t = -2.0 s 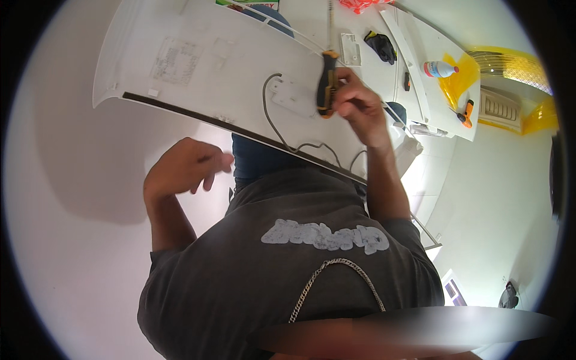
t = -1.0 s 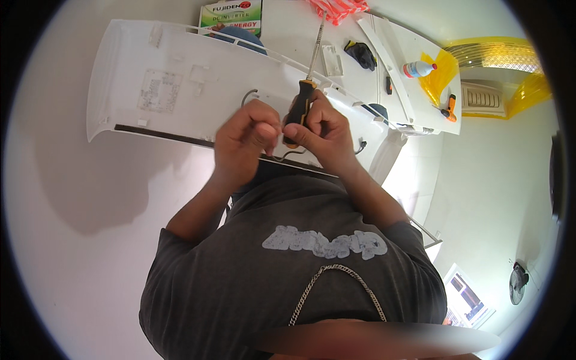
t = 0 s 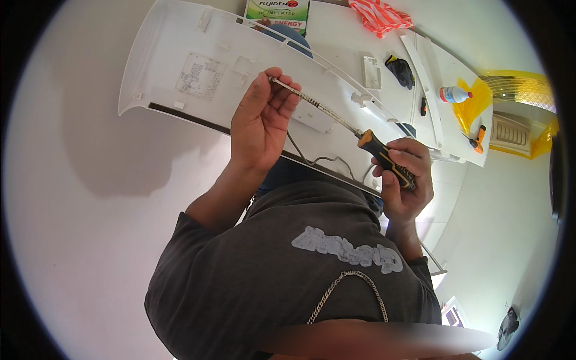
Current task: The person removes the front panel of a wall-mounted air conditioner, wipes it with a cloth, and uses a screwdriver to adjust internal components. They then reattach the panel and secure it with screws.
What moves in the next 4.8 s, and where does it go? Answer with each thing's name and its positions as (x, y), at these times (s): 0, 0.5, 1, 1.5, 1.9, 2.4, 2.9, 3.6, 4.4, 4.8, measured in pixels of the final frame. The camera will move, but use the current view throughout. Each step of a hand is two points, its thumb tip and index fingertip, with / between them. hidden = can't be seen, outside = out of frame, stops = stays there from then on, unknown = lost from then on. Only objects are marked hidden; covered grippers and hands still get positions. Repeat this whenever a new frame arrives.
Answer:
black and yellow screwdriver: (369, 142) (360, 140) (390, 148) (350, 134) (340, 127) (323, 130) (316, 129) (319, 121) (317, 123) (311, 113)
white air conditioner front panel: (275, 99) (275, 99) (275, 99) (265, 92) (262, 94) (259, 94) (259, 95) (259, 95) (260, 92) (269, 83)
left hand: (255, 78)/(276, 72) (252, 77)/(272, 70) (291, 95)/(299, 92) (288, 105)/(299, 98) (286, 106)/(297, 97) (287, 105)/(295, 90) (292, 105)/(296, 93) (292, 103)/(294, 93) (290, 105)/(296, 88) (290, 105)/(295, 94)
right hand: (384, 170)/(394, 152) (377, 168)/(381, 155) (405, 190)/(441, 178) (365, 176)/(377, 156) (358, 170)/(361, 147) (342, 173)/(344, 147) (338, 181)/(332, 145) (346, 170)/(338, 125) (345, 173)/(325, 135) (341, 167)/(330, 138)

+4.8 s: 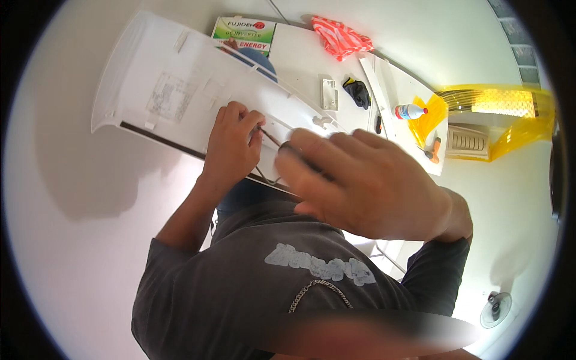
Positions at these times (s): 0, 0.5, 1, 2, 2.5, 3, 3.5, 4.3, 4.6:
black and yellow screwdriver: (284, 148) hidden hidden hidden (317, 139) (316, 141) (292, 158) (352, 114) (342, 109)
white air conditioner front panel: (239, 112) (251, 126) (315, 171) (315, 171) (239, 136) (256, 125) (364, 152) (344, 130) (328, 107)
gray cable with black connector: (268, 181) (268, 181) (268, 181) (268, 181) (268, 181) (268, 181) (281, 173) (303, 159) (306, 132)
left hand: (256, 134)/(261, 123) (258, 140)/(265, 128) (423, 101)/(492, 198) (266, 98)/(275, 75) (272, 95)/(285, 76) (273, 98)/(285, 79) (265, 96)/(276, 76) (279, 63)/(286, 59) (303, 21)/(308, 21)
right hand: (312, 197)/(302, 172) (313, 186)/(302, 164) (291, 199)/(276, 170) (297, 186)/(272, 154) (327, 182)/(329, 146) (327, 174)/(331, 138) (327, 195)/(333, 176) (351, 120)/(352, 119) (342, 117)/(348, 113)

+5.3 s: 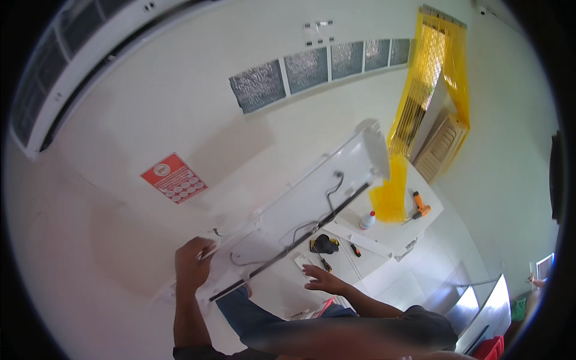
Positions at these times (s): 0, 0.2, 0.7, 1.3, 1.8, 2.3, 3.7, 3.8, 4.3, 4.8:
white air conditioner front panel: (288, 211) (320, 177) (312, 105) hidden hidden hidden (61, 30) (62, 32) hidden hidden
gray cable with black connector: (299, 229) (326, 200) (350, 226) hidden (46, 103) (90, 27) (131, 28) (128, 43) (104, 61) (157, 25)
left hand: (213, 252)/(210, 246) (226, 234)/(223, 229) (276, 215)/(271, 205) unknown
right hand: (306, 286)/(305, 268) (299, 274)/(296, 249) (342, 235)/(341, 226) unknown

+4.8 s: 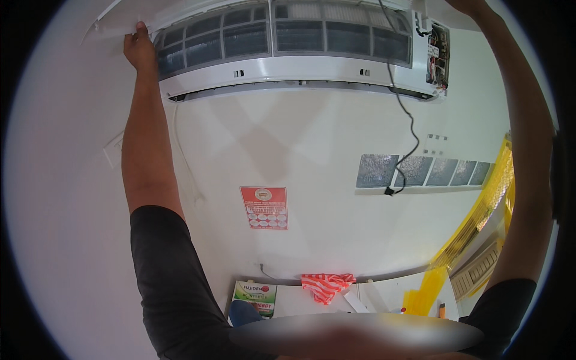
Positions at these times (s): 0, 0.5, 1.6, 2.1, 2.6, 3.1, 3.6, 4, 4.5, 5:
white air conditioner front panel: (225, 3) (227, 0) outside outside outside stops
gray cable with black connector: (399, 101) (345, 95) (354, 88) (370, 103) (350, 106) (352, 112) (369, 110) (387, 90) (352, 81) (339, 70)
left hand: (142, 21)/(141, 23) (144, 21)/(142, 30) (157, 43)/(148, 42) (222, 54)/(226, 35) (349, 175)/(346, 174) (362, 164)/(363, 167) (391, 182)/(390, 185) (445, 140)/(439, 137) (434, 121)/(425, 118) (421, 67)/(415, 65)
right hand: outside outside (423, 14)/outside (435, 30)/outside (449, 144)/(440, 139) (366, 195)/(365, 171) (382, 191)/(368, 195) (458, 161)/(450, 148) (451, 125)/(439, 122) (428, 82)/(432, 82)

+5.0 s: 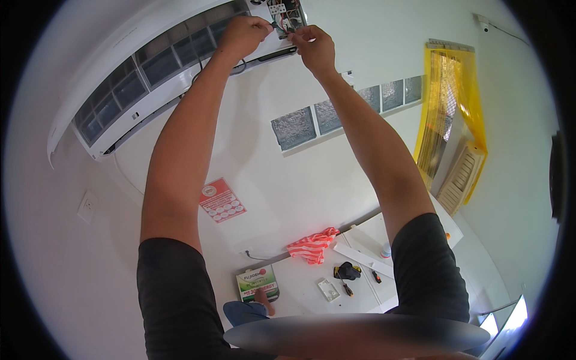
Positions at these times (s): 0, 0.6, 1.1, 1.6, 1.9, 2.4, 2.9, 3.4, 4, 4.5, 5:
gray cable with black connector: (198, 74) (199, 77) (198, 76) (197, 78) (198, 78) (198, 75) (199, 76) (201, 76) (270, 23) hidden hidden
left hand: (271, 29)/(269, 29) (275, 31)/(273, 29) (272, 35)/(273, 33) (272, 35)/(274, 33) (275, 34)/(275, 33) (271, 30)/(272, 33) (272, 28)/(273, 30) (273, 30)/(274, 32) (248, 17)/(248, 19) (258, 37)/(266, 19) (239, 1)/outside
right hand: (290, 36)/(297, 33) (287, 33)/(293, 27) (290, 25)/(286, 25) (293, 29)/(289, 30) (291, 26)/(286, 27) (287, 19)/(285, 26) (287, 19)/(284, 24) (284, 32)/(283, 30) (289, 11)/outside outside (269, 4)/outside

